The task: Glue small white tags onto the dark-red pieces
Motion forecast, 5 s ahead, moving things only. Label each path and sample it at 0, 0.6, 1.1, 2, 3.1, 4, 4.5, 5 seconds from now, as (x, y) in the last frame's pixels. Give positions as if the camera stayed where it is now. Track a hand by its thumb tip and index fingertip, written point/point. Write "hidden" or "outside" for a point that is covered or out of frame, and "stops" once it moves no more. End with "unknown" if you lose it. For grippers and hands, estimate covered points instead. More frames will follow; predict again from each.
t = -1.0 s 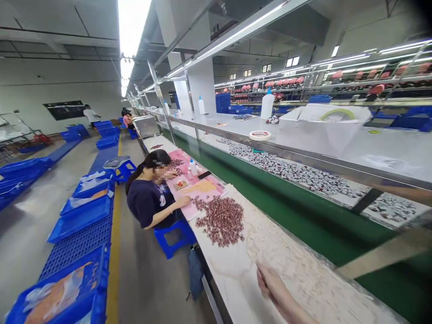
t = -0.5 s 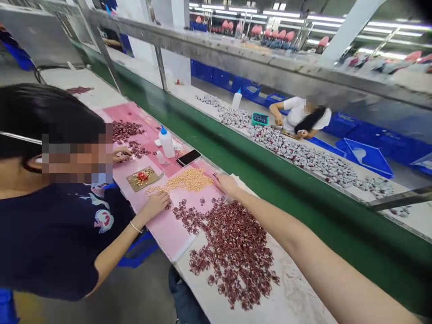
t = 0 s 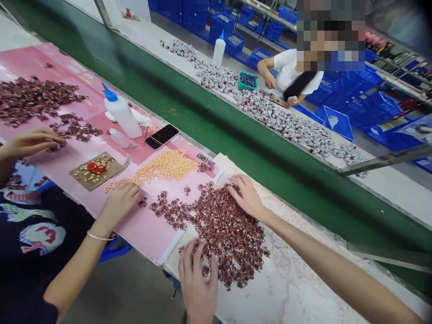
first handful of dark-red pieces: (228, 232) (229, 233) (227, 232) (229, 232) outside hidden hidden hidden
left hand: (181, 201)/(178, 198) (234, 209)/(232, 195) (238, 223)/(228, 209) (250, 223)/(249, 216) outside unknown
right hand: (228, 188)/(227, 180) (247, 213)/(245, 199) (249, 222)/(251, 213) (258, 218)/(250, 213) outside unknown

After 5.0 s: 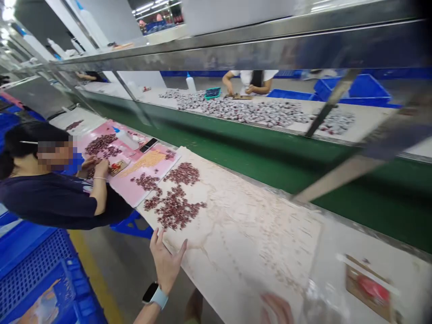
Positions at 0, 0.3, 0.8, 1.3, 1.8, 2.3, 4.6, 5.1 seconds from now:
second handful of dark-red pieces: (175, 209) (170, 207) (161, 195) (161, 191) (160, 191) (164, 191) hidden hidden
left hand: (185, 241)/(163, 229) (182, 226)/(172, 206) (157, 209)/(147, 196) (168, 202)/(165, 192) (168, 198)/(170, 190) (174, 196)/(174, 189) unknown
right hand: (254, 286)/(258, 270) (188, 211)/(195, 200) (181, 207)/(190, 198) (174, 195)/(178, 188) (173, 193)/(176, 191) (177, 191)/(181, 191) unknown

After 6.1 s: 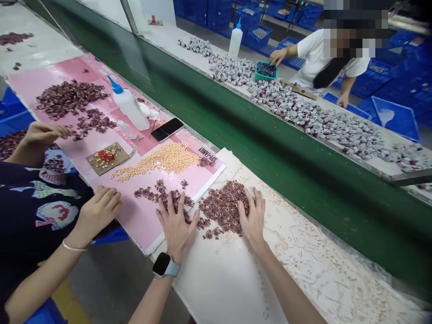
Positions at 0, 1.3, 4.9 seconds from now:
third handful of dark-red pieces: (223, 207) (217, 219) hidden
left hand: (196, 209)/(183, 192) (221, 218)/(219, 205) (231, 227)/(224, 219)
right hand: (240, 201)/(243, 189) (223, 211)/(218, 204) outside/(330, 306)

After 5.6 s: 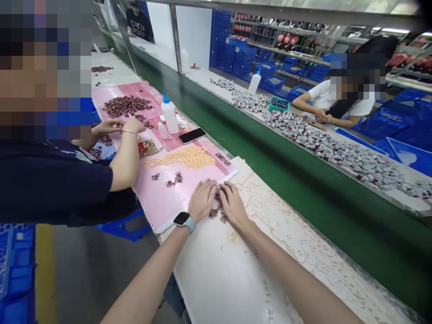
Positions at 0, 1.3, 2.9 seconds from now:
small handful of dark-red pieces: (218, 202) (226, 215) hidden
left hand: (218, 190)/(217, 183) (213, 207)/(209, 190) unknown
right hand: (223, 192)/(220, 185) (219, 211)/(217, 211) unknown

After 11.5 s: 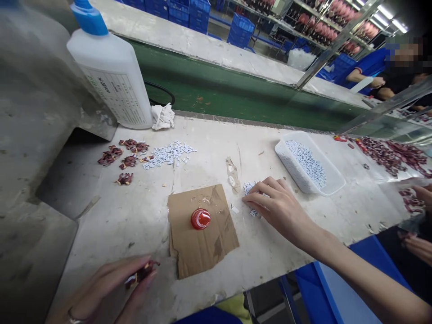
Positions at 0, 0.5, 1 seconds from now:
small white tag: hidden (223, 214) (208, 217)
right hand: (252, 199)/(246, 203) (227, 216)/(220, 217) (217, 218)/(210, 223)

